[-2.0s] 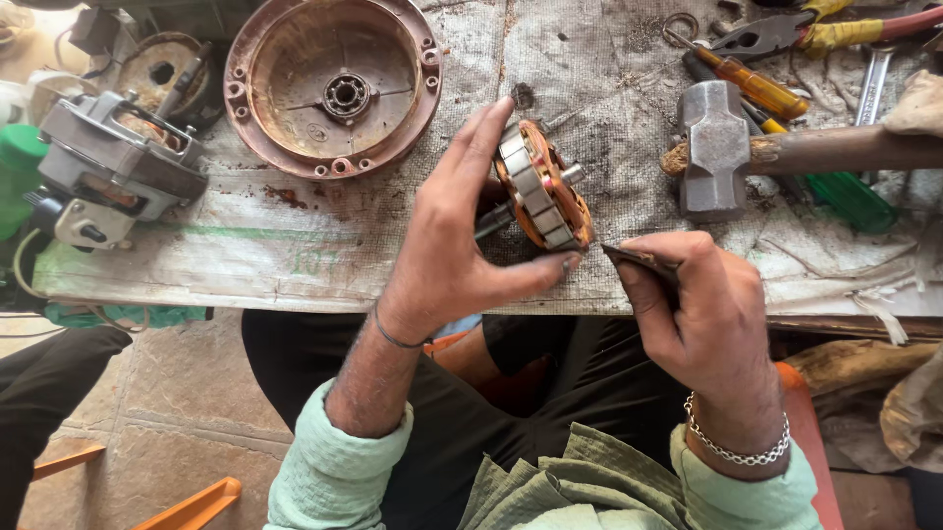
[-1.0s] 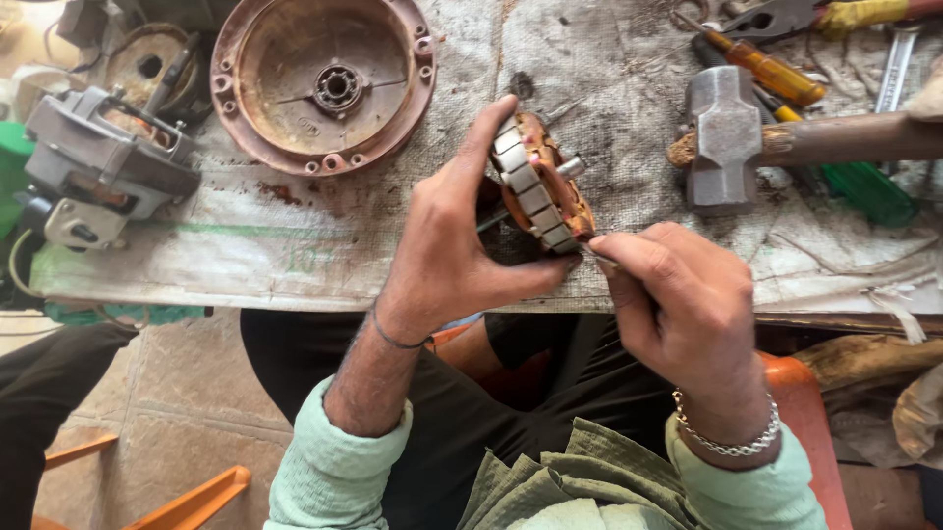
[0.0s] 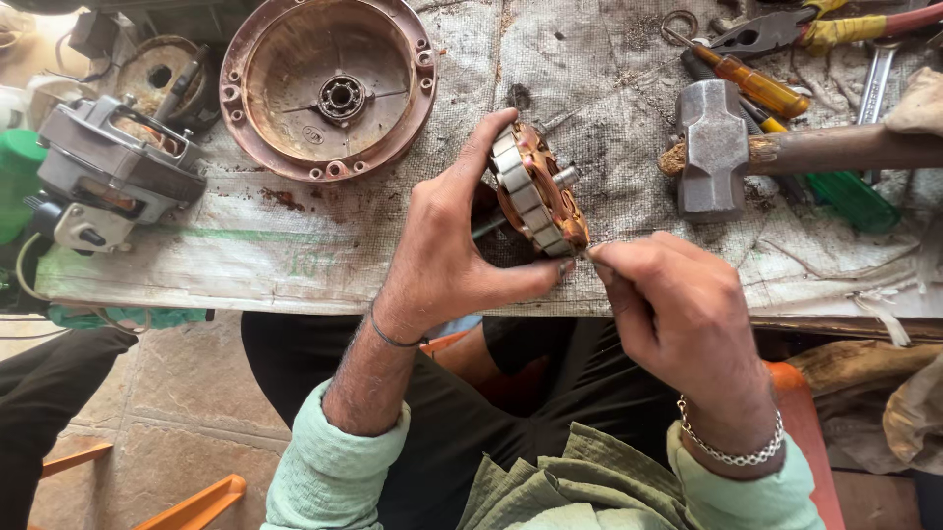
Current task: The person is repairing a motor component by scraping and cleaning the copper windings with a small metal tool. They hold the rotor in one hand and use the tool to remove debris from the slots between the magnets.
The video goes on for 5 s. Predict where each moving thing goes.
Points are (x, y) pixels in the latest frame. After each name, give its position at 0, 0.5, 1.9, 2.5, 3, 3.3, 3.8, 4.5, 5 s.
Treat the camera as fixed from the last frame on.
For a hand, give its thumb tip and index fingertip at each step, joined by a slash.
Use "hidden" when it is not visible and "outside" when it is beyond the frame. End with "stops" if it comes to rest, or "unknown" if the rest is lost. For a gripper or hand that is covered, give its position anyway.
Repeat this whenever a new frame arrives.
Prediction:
folded brown sandpaper: (609, 269) (588, 252) (653, 267) (610, 270) (612, 260) (602, 265) (680, 261) (607, 259) (608, 226)
left hand: (553, 258)/(512, 103) (551, 254)/(512, 107) (556, 249)/(493, 117) (555, 266)/(500, 115) (561, 267)/(501, 111) (555, 270)/(501, 117) (563, 268)/(494, 106) (560, 267)/(503, 131) (565, 267)/(503, 122)
right hand: (598, 265)/(591, 247) (584, 256)/(591, 239) (626, 253)/(642, 238) (581, 257)/(595, 236) (588, 242)/(601, 218) (573, 240)/(578, 211) (649, 237)/(664, 219) (582, 241)/(597, 215) (581, 206)/(602, 159)

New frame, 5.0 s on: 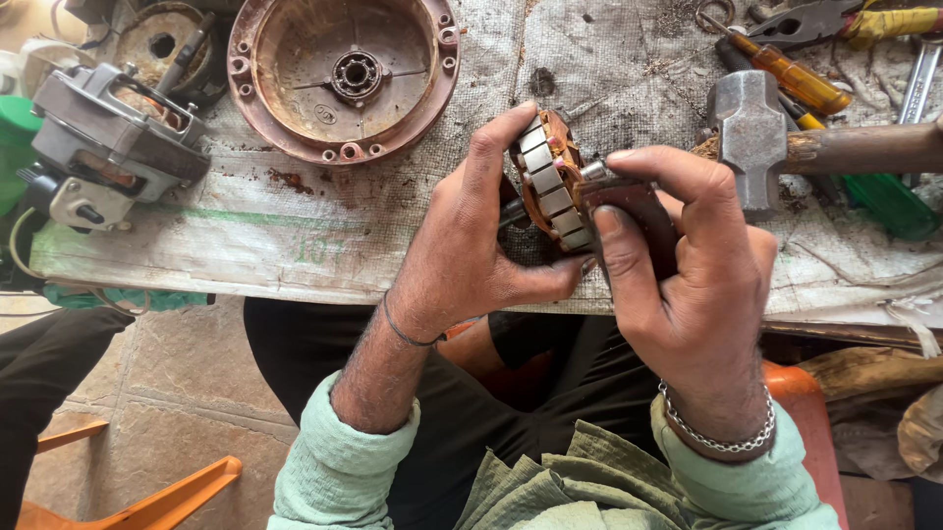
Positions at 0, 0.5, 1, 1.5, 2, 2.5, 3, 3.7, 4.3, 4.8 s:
folded brown sandpaper: (634, 221) (637, 227) (621, 218) (636, 252) (715, 242) (732, 217) (682, 235) (660, 205) (641, 218) (627, 200)
left hand: (581, 262)/(525, 107) (581, 253)/(522, 106) (586, 254)/(523, 104) (586, 236)/(527, 85) (592, 268)/(523, 94) (585, 265)/(532, 100) (592, 269)/(532, 99) (592, 272)/(532, 100) (589, 266)/(540, 100) (593, 271)/(548, 91)
right hand: (605, 199)/(632, 149) (618, 205)/(642, 158) (596, 209)/(610, 172) (615, 228)/(621, 202) (718, 235)/(734, 218) (725, 250)/(739, 141) (718, 214)/(683, 151) (664, 214)/(678, 133) (644, 237)/(659, 140) (615, 191)/(640, 115)

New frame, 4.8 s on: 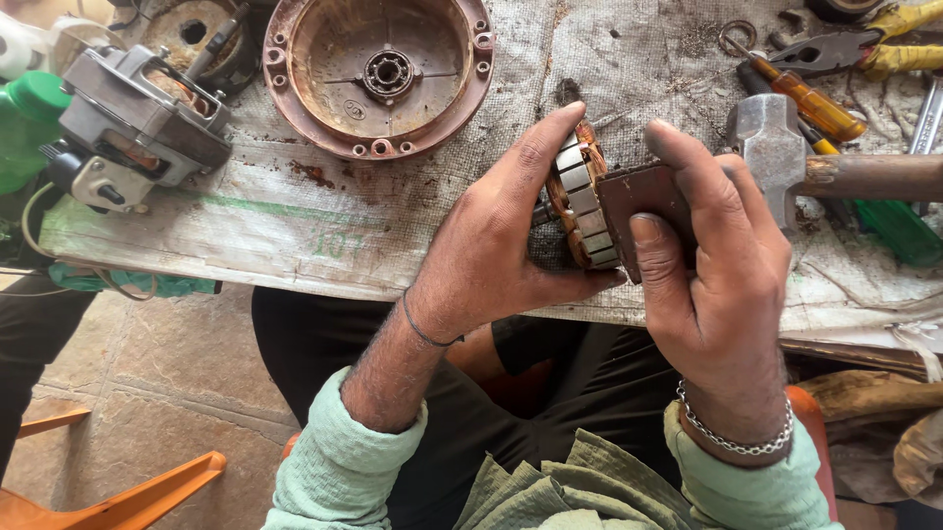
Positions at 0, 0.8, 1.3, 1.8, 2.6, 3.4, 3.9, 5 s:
folded brown sandpaper: (647, 213) (624, 233) (724, 251) (683, 236) (642, 225) (637, 229) (680, 261) (703, 260)
left hand: (604, 282)/(575, 103) (594, 276)/(564, 96) (606, 259)/(566, 99) (619, 262)/(559, 105) (602, 271)/(554, 101) (599, 274)/(567, 104) (611, 271)/(556, 98) (598, 282)/(554, 122)
right hand: (635, 204)/(666, 131) (624, 239)/(632, 193) (711, 253)/(808, 180) (709, 220)/(724, 189) (620, 217)/(655, 163) (609, 218)/(633, 171) (646, 251)/(685, 199) (666, 264)/(733, 210)

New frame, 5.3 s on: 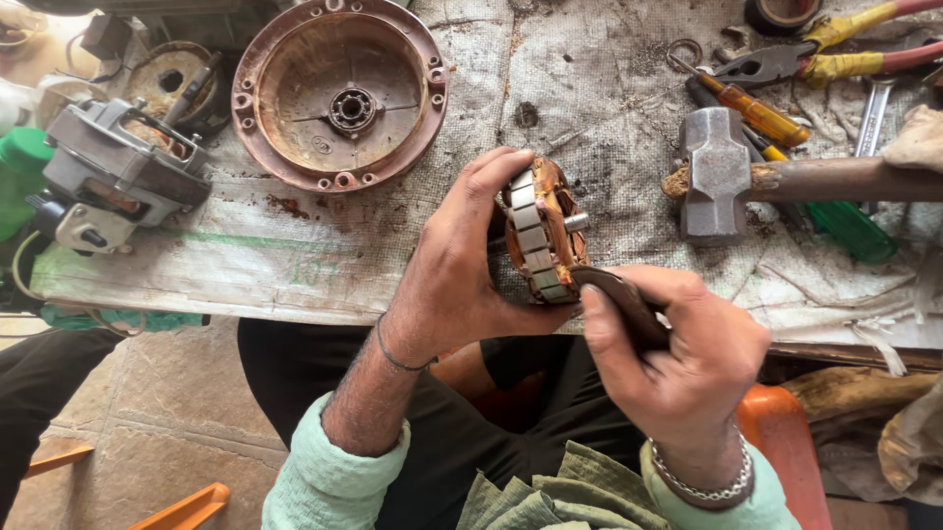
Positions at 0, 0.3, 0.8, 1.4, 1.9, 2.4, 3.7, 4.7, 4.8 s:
folded brown sandpaper: (623, 305) (621, 298) (608, 295) (610, 301) (702, 288) (675, 266) (646, 263) (624, 263) (663, 252)
left hand: (569, 308)/(523, 151) (576, 312)/(530, 151) (580, 310)/(535, 153) (583, 311)/(539, 156) (582, 312)/(536, 155) (565, 298)/(531, 170) stops
right hand: (598, 287)/(623, 273) (591, 276)/(612, 256) (577, 276)/(598, 260) (580, 279)/(599, 261) (678, 269)/(702, 261) (654, 254)/(673, 250) (613, 252)/(626, 235) (586, 256)/(632, 219) (639, 240)/(680, 211)

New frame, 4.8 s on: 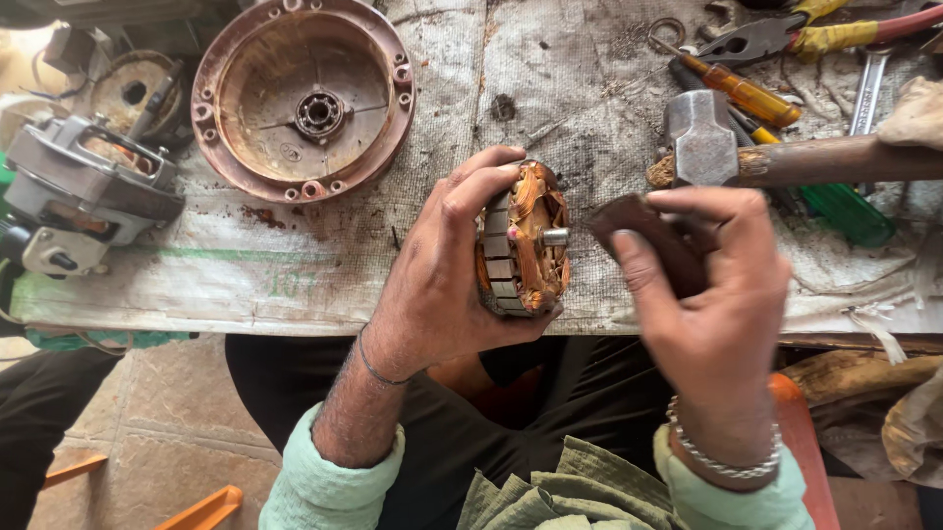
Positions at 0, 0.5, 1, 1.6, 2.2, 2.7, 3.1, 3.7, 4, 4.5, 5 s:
folded brown sandpaper: (651, 243) (610, 228) (579, 227) (581, 201) (584, 198) (586, 219) (595, 219) (582, 250) (596, 229) (585, 223) (592, 221)
right hand: (625, 231)/(667, 200) (598, 223)/(584, 197) (592, 208)/(558, 195) (602, 211)/(564, 193) (595, 216)/(549, 199) (584, 223)/(554, 216) (594, 208)/(585, 189) (580, 242)/(574, 219) (587, 229)/(585, 211) (606, 228)/(569, 216) (601, 239)/(553, 239)

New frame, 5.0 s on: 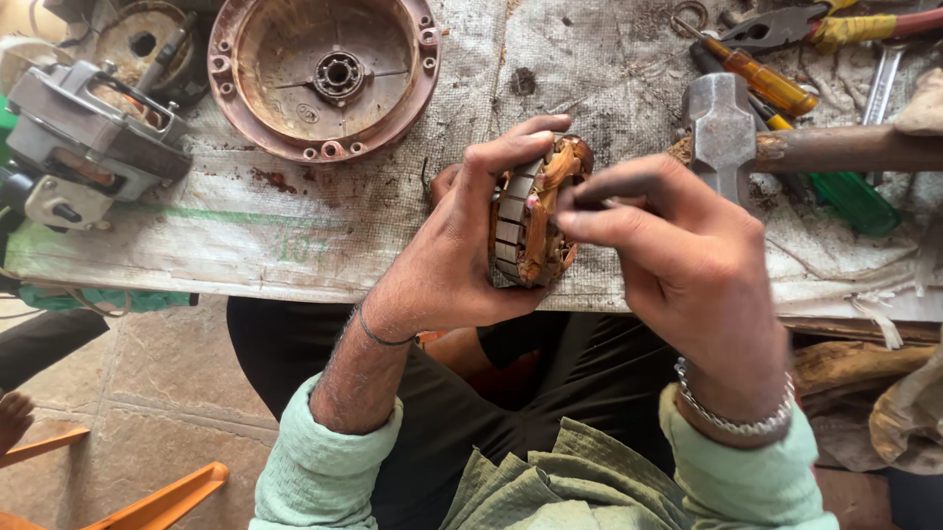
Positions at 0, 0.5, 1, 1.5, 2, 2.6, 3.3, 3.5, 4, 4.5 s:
folded brown sandpaper: (604, 203) (599, 223) (598, 230) (615, 220) (618, 204) (612, 213) (605, 227) (609, 210) (614, 233) (612, 198)
left hand: (546, 291)/(536, 152) (554, 286)/(539, 149) (547, 288)/(534, 149) (556, 287)/(538, 151) (562, 281)/(543, 146) (560, 280)/(539, 151) (559, 278)/(538, 155) (561, 277)/(536, 150) (560, 286)/(541, 139) (546, 270)/(559, 128)
right hand: (611, 222)/(565, 218) (580, 228)/(559, 224) (584, 244)/(558, 227) (586, 223)/(564, 214) (607, 197)/(611, 175) (600, 206)/(602, 190) (599, 219)/(596, 202) (603, 197)/(604, 182) (595, 225)/(591, 212) (598, 199)/(597, 180)

